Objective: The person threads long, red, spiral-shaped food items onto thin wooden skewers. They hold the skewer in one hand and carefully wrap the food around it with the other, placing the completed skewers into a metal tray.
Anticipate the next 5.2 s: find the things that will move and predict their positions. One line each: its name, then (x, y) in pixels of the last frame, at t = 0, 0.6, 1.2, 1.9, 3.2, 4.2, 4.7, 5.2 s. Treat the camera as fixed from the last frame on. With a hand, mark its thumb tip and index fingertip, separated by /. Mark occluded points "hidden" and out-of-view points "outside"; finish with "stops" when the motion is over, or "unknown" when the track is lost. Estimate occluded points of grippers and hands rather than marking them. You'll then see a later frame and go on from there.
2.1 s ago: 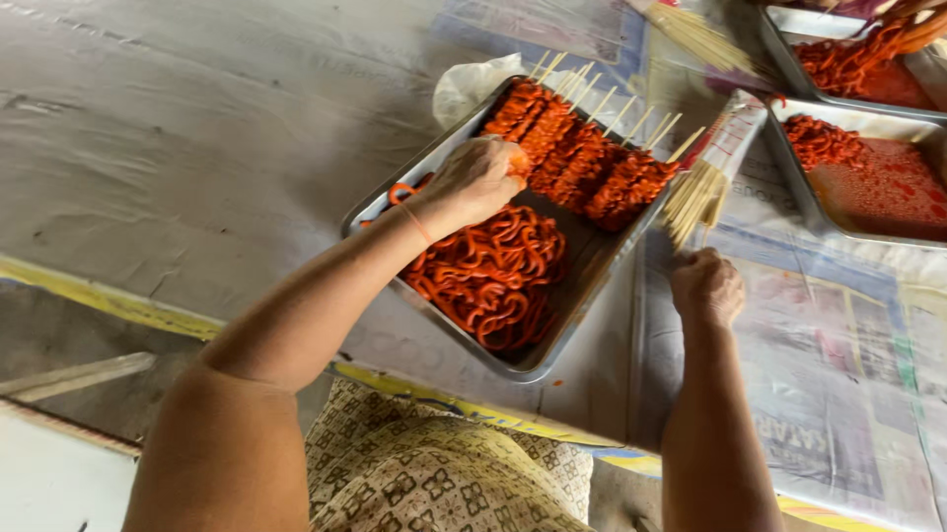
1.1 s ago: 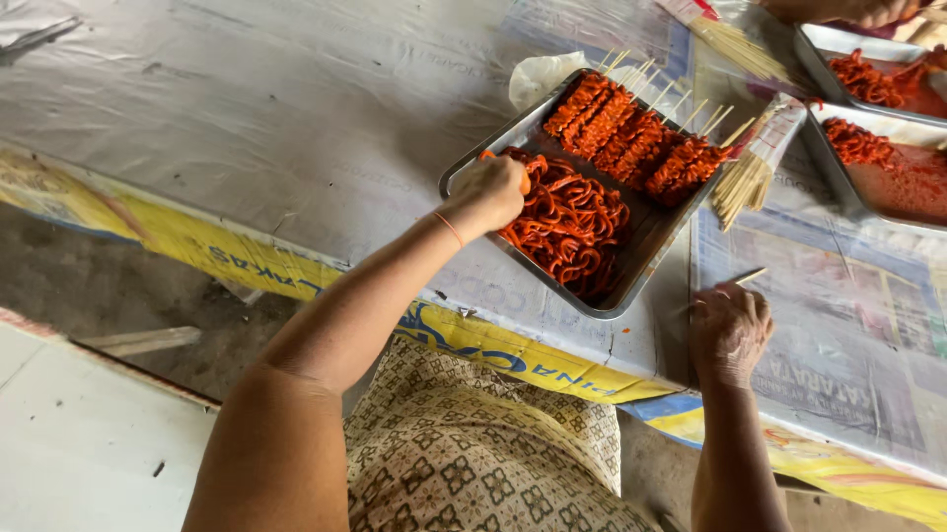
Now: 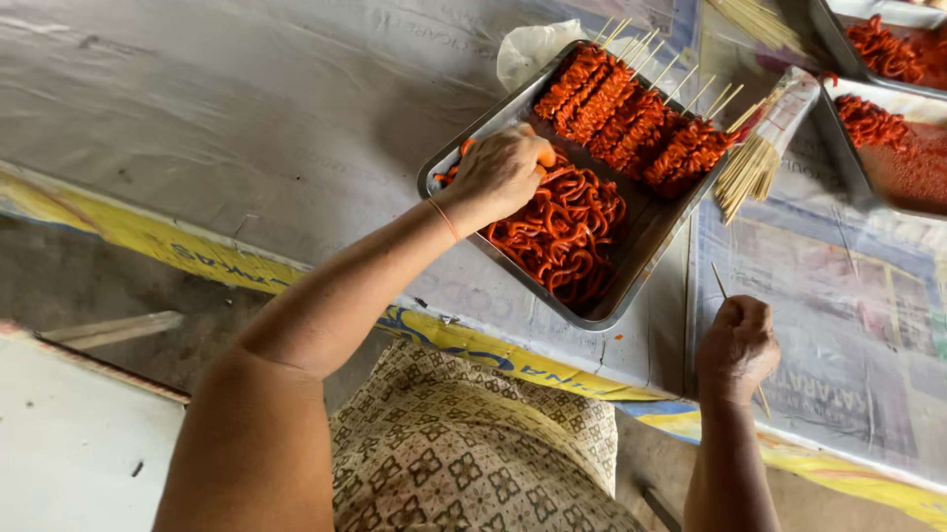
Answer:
thin wooden skewer: (740, 337) (721, 177) (652, 190) hidden (654, 195) (639, 201) stops
long red food strand: hidden hidden (598, 162) (574, 160) (582, 169) (593, 158) (622, 164) (602, 156)
left hand: (536, 166)/(542, 164) (593, 275)/(581, 273) (609, 132)/(614, 139) (589, 124)/(595, 120) (595, 131)/(607, 129) (603, 130)/(613, 126) (631, 153)/(642, 155) (593, 135)/(602, 135)
right hand: (739, 301)/(731, 305) (721, 193)/(721, 190) (660, 205)/(657, 198) (726, 203)/(728, 195) (669, 208)/(672, 198) (655, 214)/(654, 207) (656, 215)/(654, 206) (659, 219)/(661, 209)

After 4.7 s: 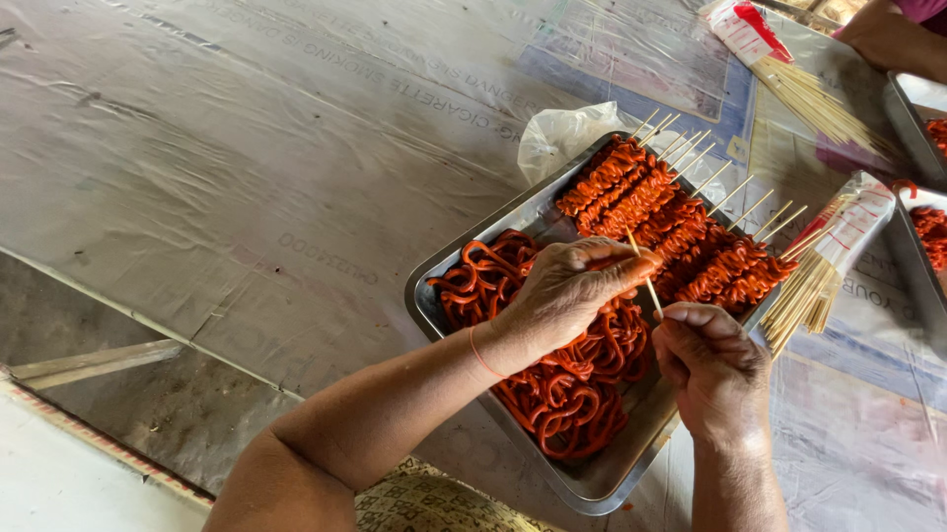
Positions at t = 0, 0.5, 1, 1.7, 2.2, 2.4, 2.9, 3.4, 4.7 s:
thin wooden skewer: (656, 301) (660, 304) (662, 302) (684, 293) (669, 301) (669, 300) (661, 300) (677, 298) (672, 297)
long red food strand: (633, 273) (610, 255) (615, 253) (626, 259) (627, 260) (629, 260) (626, 265) (628, 259) (634, 254)
left hand: (644, 265)/(660, 262) (600, 229)/(612, 226) (601, 232)/(612, 225) (609, 252)/(619, 249) (600, 233)/(611, 228) (605, 235)/(614, 229) (624, 252)/(633, 253) (603, 233)/(612, 229) (614, 253)/(623, 253)
right hand: (675, 324)/(673, 313) (678, 330)/(683, 317) (680, 326)/(686, 313) (698, 319)/(706, 312) (685, 324)/(697, 319) (684, 323)/(696, 317) (675, 327)/(683, 317) (708, 327)/(711, 321) (694, 322)/(698, 321)

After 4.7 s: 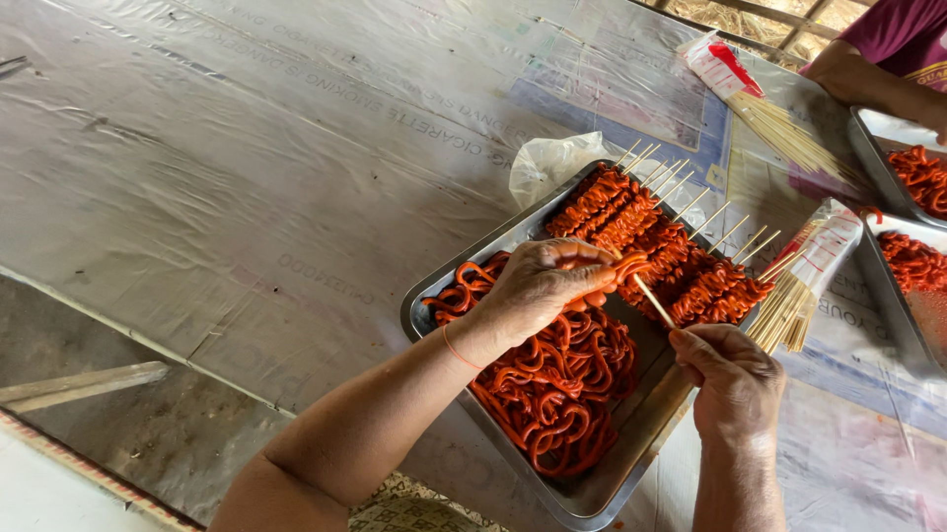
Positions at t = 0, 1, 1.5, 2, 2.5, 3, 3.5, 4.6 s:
thin wooden skewer: (661, 312) (654, 310) (653, 311) (645, 318) (641, 322) (663, 307) (657, 299) (647, 303)
long red food strand: (624, 270) (611, 269) (611, 273) (603, 284) (598, 290) (622, 268) (610, 261) (605, 261)
left hand: (606, 269)/(615, 269) (589, 249)/(595, 246) (605, 260)/(610, 257) (616, 294)/(612, 279) (618, 286)/(601, 301) (612, 281)/(614, 279) (583, 239)/(593, 232) (593, 242)/(607, 239)
right hand: (682, 336)/(686, 335) (675, 340)/(692, 333) (667, 335)/(673, 328) (663, 340)/(670, 334) (662, 344)/(663, 342) (687, 332)/(682, 341) (691, 331)/(694, 325) (666, 328)/(671, 327)

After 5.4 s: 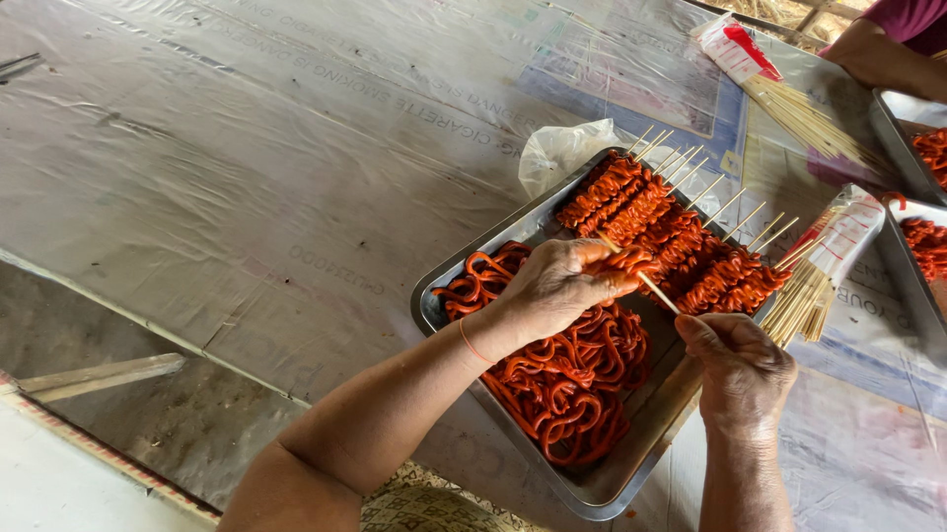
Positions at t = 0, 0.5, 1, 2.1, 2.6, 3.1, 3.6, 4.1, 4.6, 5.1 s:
left hand: (632, 284)/(631, 273) (592, 230)/(605, 229) (591, 234)/(601, 223) (607, 254)/(614, 250) (590, 230)/(600, 228) (592, 233)/(600, 229) (607, 242)/(615, 238) (603, 245)/(608, 244) (593, 231)/(602, 225) (599, 233)/(609, 226)

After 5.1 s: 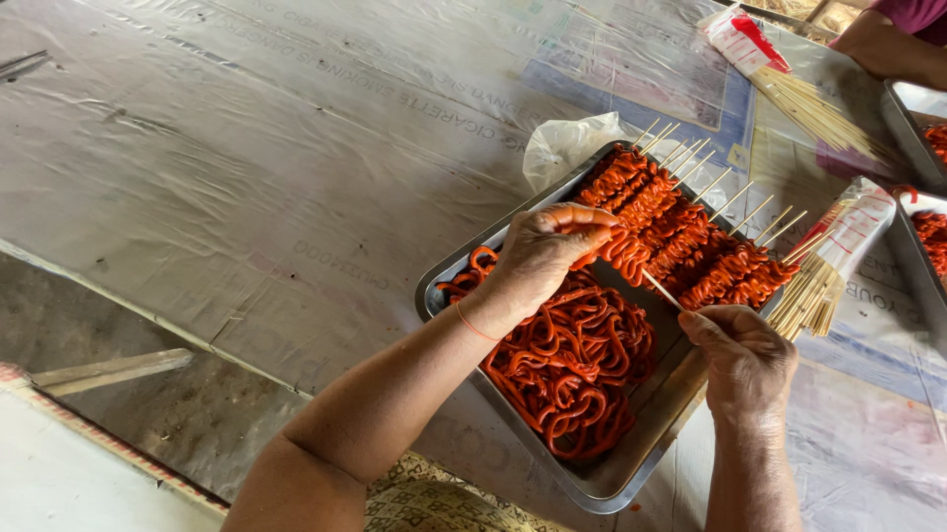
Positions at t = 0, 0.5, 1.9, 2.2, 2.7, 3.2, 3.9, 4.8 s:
thin wooden skewer: (661, 288) (675, 283) (660, 282) (667, 278) (664, 280) (659, 281) (647, 274) (629, 276)
long red food strand: (624, 253) (640, 239) (629, 245) (632, 242) (627, 246) (624, 248) (618, 240) (623, 266)
left hand: (603, 228)/(613, 221) (611, 240)/(619, 230) (605, 227)/(610, 222) (605, 229)/(617, 219) (585, 215)/(594, 211) (594, 220)/(598, 216) (614, 222)/(629, 216) (578, 193)/(594, 193)
right hand: (689, 319)/(697, 314) (698, 312)/(694, 307) (679, 314)/(688, 306) (690, 309)/(690, 307) (697, 309)/(703, 304) (690, 311)/(700, 306) (668, 312)/(671, 303) (660, 324)/(651, 318)

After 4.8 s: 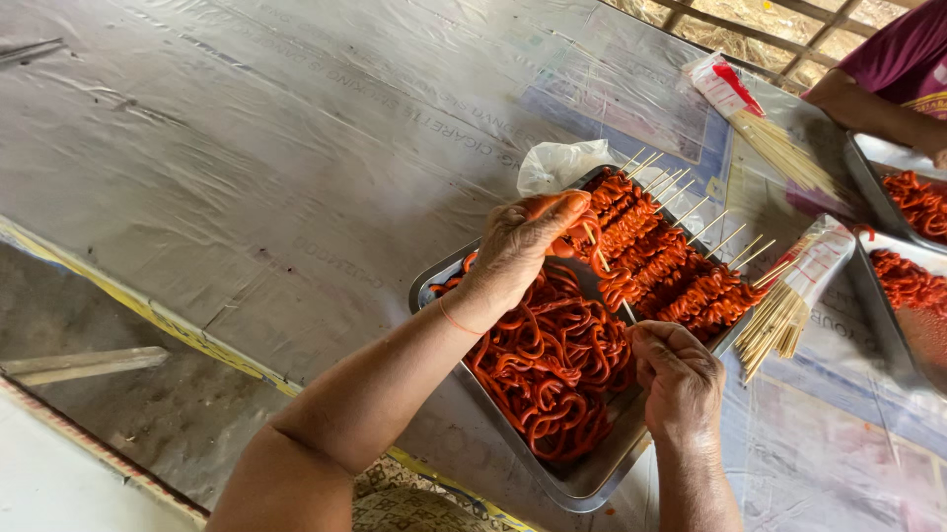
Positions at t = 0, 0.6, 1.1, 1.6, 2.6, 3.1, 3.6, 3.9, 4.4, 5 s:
thin wooden skewer: (616, 287) (614, 274) (612, 278) (616, 275) (601, 284) (602, 284) (627, 269) (763, 264) (814, 274) (813, 279)
long red food strand: (611, 276) (613, 278) (611, 274) (617, 277) (610, 292) (609, 289) (637, 286) (760, 274) (811, 277) (813, 279)
left hand: (575, 205)/(588, 207) (606, 253)/(617, 247) (623, 289)/(631, 277) (628, 298)/(619, 294) (622, 293)/(610, 296) (629, 311)/(629, 295) (618, 276)/(618, 267) (566, 261)/(570, 254) (599, 274)/(584, 272) (555, 275)/(570, 274)
right hand: (642, 333)/(634, 327) (641, 329)/(630, 327) (641, 329)/(632, 327) (646, 330)/(636, 327) (638, 330)/(632, 326) (638, 331)/(636, 324) (664, 328)/(657, 323) (751, 319)/(751, 331) (791, 321)/(782, 329) (792, 328)/(784, 331)

